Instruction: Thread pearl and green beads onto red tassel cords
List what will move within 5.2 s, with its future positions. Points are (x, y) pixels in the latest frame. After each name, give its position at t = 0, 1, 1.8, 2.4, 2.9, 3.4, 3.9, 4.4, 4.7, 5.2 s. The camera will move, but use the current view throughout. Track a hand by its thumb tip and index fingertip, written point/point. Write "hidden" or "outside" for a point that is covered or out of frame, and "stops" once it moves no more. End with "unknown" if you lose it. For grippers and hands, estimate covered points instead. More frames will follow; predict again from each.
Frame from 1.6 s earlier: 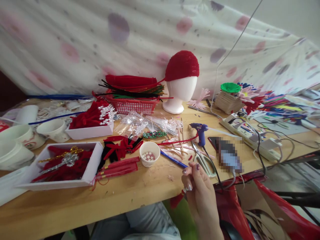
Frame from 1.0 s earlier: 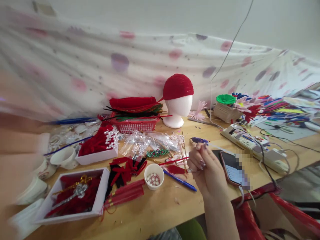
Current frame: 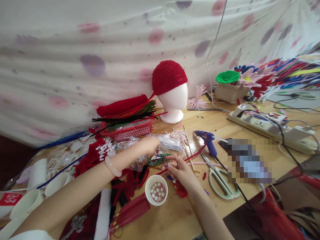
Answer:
red tassel with pearl on its cord: (179, 188) (189, 202) (163, 214) (140, 225) (136, 225) (136, 226) (137, 228) (138, 230) (139, 230) (137, 225)
shiny dark green bead: hidden hidden hidden (117, 211) (114, 208) (115, 210) (116, 216) (117, 219) (118, 219) (121, 216)
left hand: (161, 155)/(161, 152) (159, 179)/(166, 178) (156, 188)/(163, 191) (114, 211)/(120, 206) (113, 209)/(119, 199) (115, 213)/(120, 203) (113, 209)/(121, 213) (114, 213)/(120, 215) (115, 214)/(120, 216) (125, 218)/(124, 212)
right hand: (164, 164)/(165, 160) (172, 184)/(174, 186) (163, 190)/(161, 193) (129, 218)/(124, 230) (125, 218)/(117, 228) (124, 220)/(118, 234) (128, 222)/(120, 236) (129, 224)/(125, 239) (129, 225)/outside (131, 217)/(121, 224)

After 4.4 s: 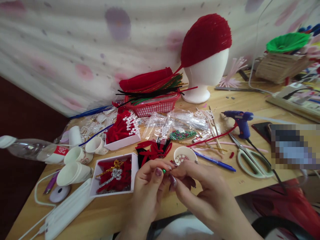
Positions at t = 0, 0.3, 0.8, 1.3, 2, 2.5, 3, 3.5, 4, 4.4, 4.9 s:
red tassel with pearl on its cord: (187, 182) (188, 183) (183, 179) (176, 182) (172, 182) (174, 183) (178, 184) (186, 194) (191, 193) (195, 204) (161, 208)
shiny dark green bead: (164, 171) (164, 172) (167, 170) (171, 172) (165, 171) (169, 172) (177, 168) (185, 164) (188, 162) hidden hidden
left hand: (161, 166)/(165, 170) (162, 167)/(164, 170) (171, 172)/(171, 167) (169, 173)/(177, 166) (167, 170)/(166, 170) (166, 174)/(171, 168) (172, 157)/(178, 166) (172, 125)/(168, 133) (179, 123)/(173, 132) (164, 151)/(166, 157) (157, 172)/(162, 174)
right hand: (177, 177)/(175, 187) (176, 178)/(177, 193) (174, 173)/(168, 176) (179, 173)/(164, 172) (175, 172)/(165, 174) (175, 171)/(164, 174) (179, 167)/(176, 164) (191, 160)/(176, 162) (192, 155)/(176, 155) (186, 175)/(184, 176) (171, 185)/(168, 181)

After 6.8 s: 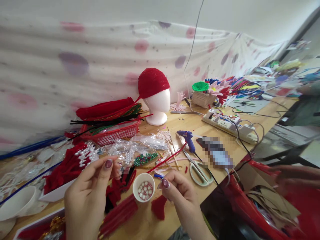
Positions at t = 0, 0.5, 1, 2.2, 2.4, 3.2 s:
red tassel with pearl on its cord: (160, 204) (162, 204) (164, 208) (170, 192) (169, 191) (170, 197)
left hand: (112, 159)/(113, 157) (128, 160)/(126, 156) (132, 165)/(127, 159) (128, 159)/(129, 155) (122, 152)/(123, 150) (131, 144)/(133, 146)
right hand: (163, 178)/(161, 190) (161, 178)/(160, 190) (166, 181)/(161, 192) (177, 161)/(174, 171) (178, 161)/(176, 170) (179, 165)/(177, 173)

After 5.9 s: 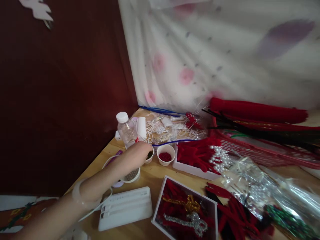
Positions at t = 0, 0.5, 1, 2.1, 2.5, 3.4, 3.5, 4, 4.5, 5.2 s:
left hand: (153, 155)/(151, 157) (154, 157)/(151, 152) (153, 159)/(155, 148) unknown

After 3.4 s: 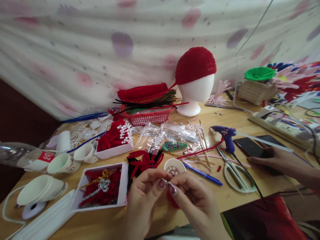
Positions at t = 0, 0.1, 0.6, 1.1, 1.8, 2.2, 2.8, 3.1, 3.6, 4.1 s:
red tassel with pearl on its cord: (173, 199) (173, 199) (171, 198) (170, 198) (185, 197) (193, 211) (185, 203) (184, 211) (183, 227) (184, 220)
left hand: (166, 179)/(164, 177) (166, 178)/(162, 181) (161, 177)/(159, 179) (162, 179)/(164, 184) (175, 170)/(177, 178) (181, 140)/(174, 151) (181, 141)/(172, 148) (178, 139)/(170, 146) (182, 144)/(173, 152) (188, 164)/(181, 171)
right hand: (171, 184)/(166, 193) (170, 183)/(164, 193) (167, 186)/(160, 189) (170, 186)/(164, 191) (188, 180)/(182, 184) (193, 176)/(186, 176) (188, 174)/(181, 173) (191, 172)/(177, 173) (185, 188)/(174, 183) (185, 184)/(181, 187)

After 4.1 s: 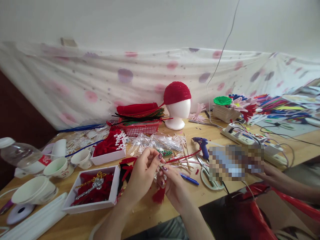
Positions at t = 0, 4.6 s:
red tassel with pearl on its cord: (160, 192) (174, 167)
right hand: (163, 168)/(161, 175) (179, 157)/(178, 172)

